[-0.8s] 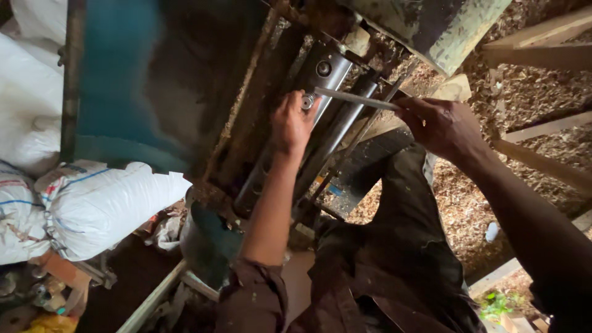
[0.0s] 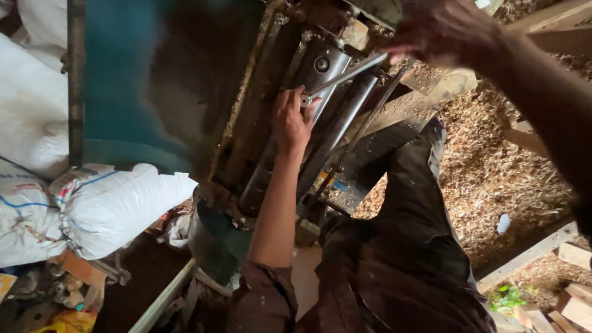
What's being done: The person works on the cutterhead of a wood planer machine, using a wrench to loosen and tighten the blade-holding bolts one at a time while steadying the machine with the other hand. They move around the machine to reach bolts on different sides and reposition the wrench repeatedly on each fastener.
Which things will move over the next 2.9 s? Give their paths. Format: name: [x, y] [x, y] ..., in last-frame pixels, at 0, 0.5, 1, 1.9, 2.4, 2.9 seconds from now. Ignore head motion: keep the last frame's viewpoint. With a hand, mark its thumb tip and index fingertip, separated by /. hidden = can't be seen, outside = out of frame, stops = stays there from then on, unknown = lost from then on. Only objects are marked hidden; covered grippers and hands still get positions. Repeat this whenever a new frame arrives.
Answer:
long metal socket wrench: [367, 64] [359, 56] [361, 59] [328, 56] [301, 71] [303, 72]
left hand: [318, 98]/[302, 87] [317, 104]/[304, 88] [315, 105]/[304, 89] [312, 100]/[289, 87] [300, 75]/[281, 64] [311, 80]/[288, 50]
right hand: [403, 49]/[373, 55] [387, 44]/[356, 46] [365, 61]/[340, 57] [315, 77]/[343, 52] unknown

